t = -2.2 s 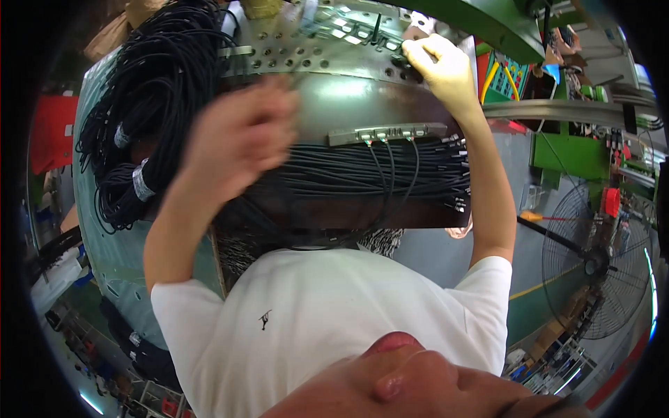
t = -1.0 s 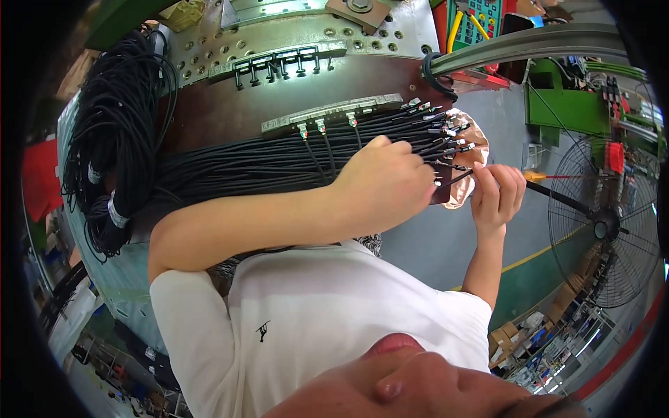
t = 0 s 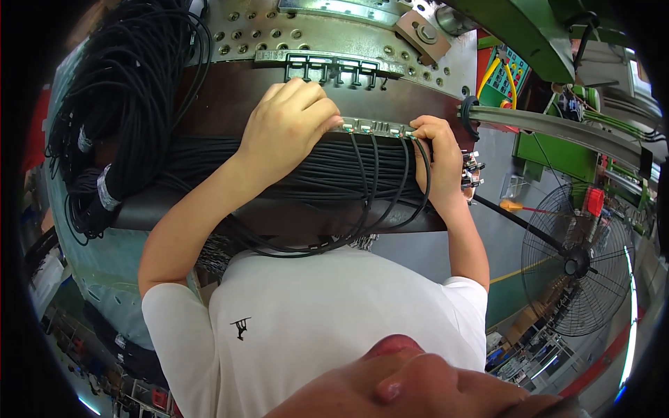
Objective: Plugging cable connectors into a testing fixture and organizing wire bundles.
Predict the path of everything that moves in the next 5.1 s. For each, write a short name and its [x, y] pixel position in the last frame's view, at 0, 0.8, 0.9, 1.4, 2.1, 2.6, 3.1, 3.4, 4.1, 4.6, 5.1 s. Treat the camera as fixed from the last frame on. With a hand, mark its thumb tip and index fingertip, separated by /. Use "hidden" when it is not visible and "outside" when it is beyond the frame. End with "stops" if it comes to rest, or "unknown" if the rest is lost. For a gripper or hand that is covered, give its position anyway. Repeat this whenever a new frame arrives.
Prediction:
slotted metal fixture bar: [329, 61] [329, 61] [329, 61] [329, 61] [329, 61] [329, 61] [329, 61] [329, 61] [329, 61] [350, 81] [386, 111]
small bunch of black cables: [378, 180] [342, 66] [341, 34] [361, 43] [361, 47] [354, 56] [354, 56] [354, 56] [354, 56] [324, 73] [296, 86]
left hand: [338, 123]/[327, 116] [359, 18]/[380, 43] outside [335, 1]/outside [303, 7]/outside [221, 227]/[217, 218] [217, 194]/[214, 182] [228, 189]/[222, 180] [382, 254]/[398, 217] [283, 99]/[268, 46] [254, 201]/[256, 130]
right hand: [414, 137]/[420, 133] outside outside [390, 16]/[382, 4] [392, 16]/[400, 8] [400, 220]/[413, 204] [407, 191]/[415, 185] [408, 183]/[428, 177] [389, 108]/[404, 71] [380, 85]/[386, 78] [463, 140]/[475, 140]

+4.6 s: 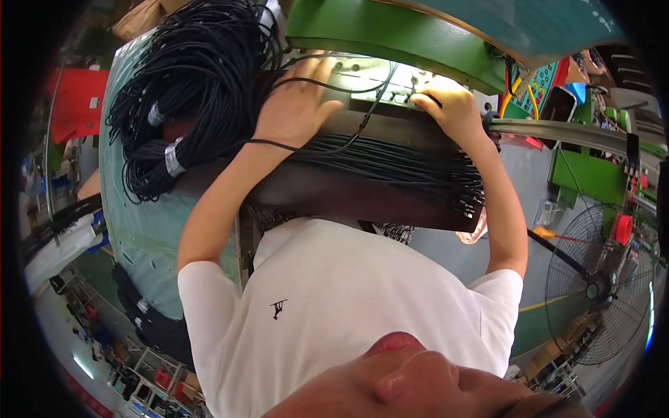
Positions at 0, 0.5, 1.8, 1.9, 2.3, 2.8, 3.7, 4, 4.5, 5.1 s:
slotted metal fixture bar: [392, 96] [419, 122] [419, 122] [419, 122] [416, 131] stops
small bunch of black cables: [371, 89] [350, 96] [389, 89] stops
small bunch of black cables: hidden hidden [500, 180] [521, 195] [425, 178] [399, 156] [382, 151] [394, 179] [399, 171] [416, 165]
left hand: [338, 106]/[328, 62] [306, 186]/[314, 128] [494, 194]/[471, 193] [519, 212]/[504, 219] [420, 191]/[427, 197] [400, 169]/[409, 172] [384, 155]/[396, 172] [399, 186]/[409, 198] [395, 174]/[407, 198] [416, 179]/[419, 192]
right hand: [416, 101]/[422, 95] [483, 150]/[493, 149] [409, 194]/[416, 172] [417, 187]/[423, 169] [414, 139]/[419, 126] [409, 160]/[408, 158] [412, 151]/[404, 134] [429, 142]/[431, 133] [416, 145]/[420, 138] [418, 147]/[404, 139]

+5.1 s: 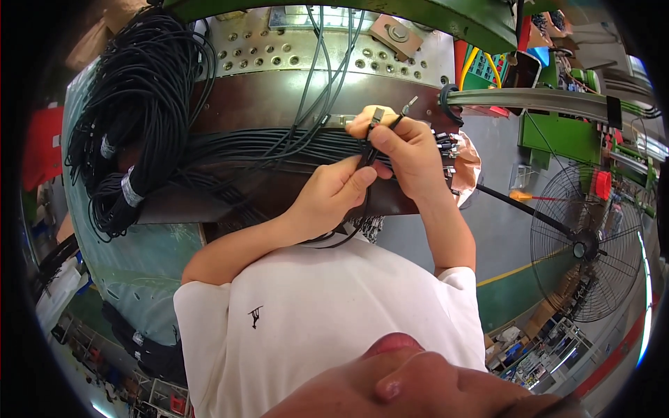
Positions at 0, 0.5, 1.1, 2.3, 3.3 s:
slotted metal fixture bar: [366, 122] [374, 123] [373, 123] [367, 120] [347, 103]
small bunch of black cables: [330, 65] [330, 65] [330, 65] [322, 77] hidden
small bunch of black cables: [370, 155] [367, 163] [384, 161] [381, 167] [365, 167]
left hand: [371, 170]/[378, 182] [366, 169]/[372, 181] [397, 158]/[403, 190] [336, 28]/[374, 59] [381, 163]/[387, 182]
right hand: [368, 136]/[353, 130] [399, 122]/[403, 113] [406, 135]/[402, 123] [401, 13]/[405, 3] [373, 112]/[369, 95]

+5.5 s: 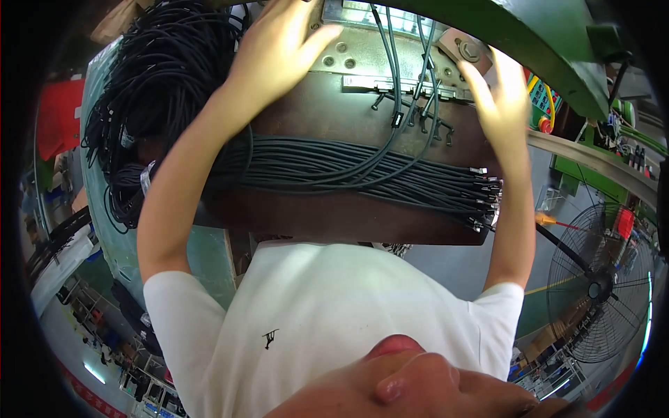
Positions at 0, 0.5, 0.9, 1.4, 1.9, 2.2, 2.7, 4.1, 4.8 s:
slotted metal fixture bar: [408, 89] [408, 89] [408, 89] [408, 89] [408, 89] [408, 89] [403, 64] [422, 160] [411, 163]
small bunch of black cables: [410, 68] [410, 68] [410, 68] [410, 68] [317, 76] [389, 95] stops
small bunch of black cables: hidden hidden hidden hidden hidden hidden hidden [396, 198] [372, 208]
long bundle of black cables: [345, 164] [345, 164] [345, 164] [345, 164] [367, 167] [366, 169] [374, 164] [361, 195] [361, 195]
black branched plastic runner: [415, 113] [415, 113] [415, 113] [415, 113] [524, 211] hidden hidden hidden hidden
left hand: [306, 48]/[307, 3] [275, 215]/[274, 201] [273, 206]/[272, 194] [328, 270]/[339, 253] [361, 203]/[352, 121] [267, 168]/[266, 131] [334, 184]/[326, 166] [402, 192]/[407, 205] [381, 212]/[399, 223]
right hand: [478, 75]/[488, 54] [447, 224]/[461, 212] [442, 220]/[452, 209] [440, 251]/[437, 241] [515, 202]/[523, 194] [459, 215]/[484, 189] [413, 80]/[424, 63] [430, 200]/[419, 181] [413, 159]/[414, 151]

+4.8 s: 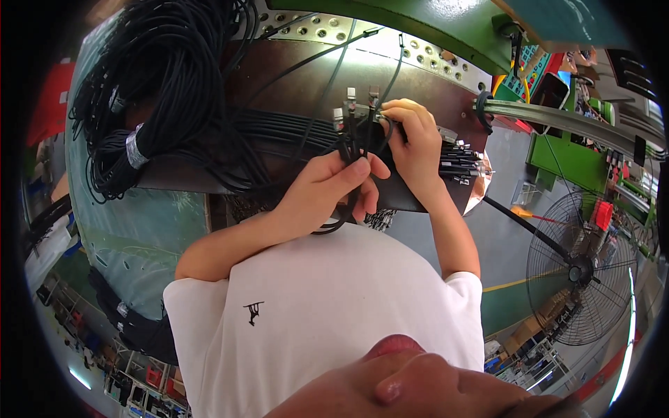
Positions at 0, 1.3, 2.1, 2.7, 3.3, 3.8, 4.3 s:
slotted metal fixture bar: [389, 120] [398, 116] [406, 120] stops
slotted metal fixture bar: hidden hidden hidden hidden hidden [395, 6] [386, 64]
small bunch of black cables: [343, 57] [343, 57] [343, 57] [343, 57] [388, 50] [378, 92] hidden
small bunch of black cables: [355, 144] [377, 133] [404, 154] [407, 150] [400, 163] stops
black branched plastic runner: hidden hidden hidden hidden hidden [394, 8] [388, 73]
left hand: [363, 159]/[379, 174] [371, 138]/[387, 155] [402, 172]/[392, 171] [414, 187]/[404, 204] [401, 6]/[416, 23] [390, 60]/[404, 85] [81, 83]/[82, 98]
right hand: [390, 124]/[391, 115] [408, 140]/[404, 117] [436, 131]/[439, 125] [430, 140]/[432, 132] [452, 31]/[445, 24] [405, 11]/[415, 8] [407, 89]/[414, 67]

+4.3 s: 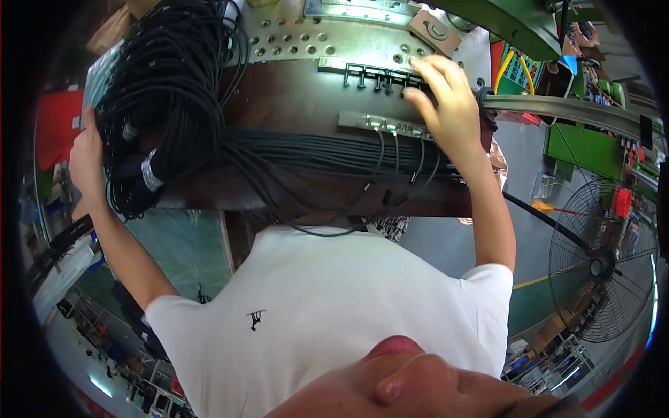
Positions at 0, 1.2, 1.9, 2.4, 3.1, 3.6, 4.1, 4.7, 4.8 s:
slotted metal fixture bar: [376, 71] [376, 71] [376, 71] [376, 71] [376, 71] [376, 71] [388, 89] [411, 89] [411, 89]
small bunch of black cables: [397, 169] [367, 53] [369, 53] [369, 60] [369, 60] [369, 60] [361, 87] [366, 81] [366, 81]
long bundle of black cables: [334, 154] [334, 154] [334, 154] [334, 154] [334, 154] [334, 154] [334, 154] [369, 148] [372, 149]
black branched plastic runner: [380, 79] [380, 79] [380, 79] [380, 79] [380, 79] [380, 79] [385, 94] hidden hidden
left hand: [90, 118]/[93, 131] [343, 3]/[347, 8] outside [297, 56]/[296, 28] [266, 203]/[266, 190] [279, 206]/[278, 194] [335, 186]/[317, 122] [289, 149]/[282, 132] [305, 153]/[296, 136]
right hand: [403, 96]/[407, 73] [408, 26]/[412, 23] [400, 15]/[408, 9] [468, 81]/[472, 65] [429, 199]/[436, 190] [429, 215]/[431, 210] [386, 99]/[399, 71] [500, 199]/[513, 195] [484, 200]/[496, 195]

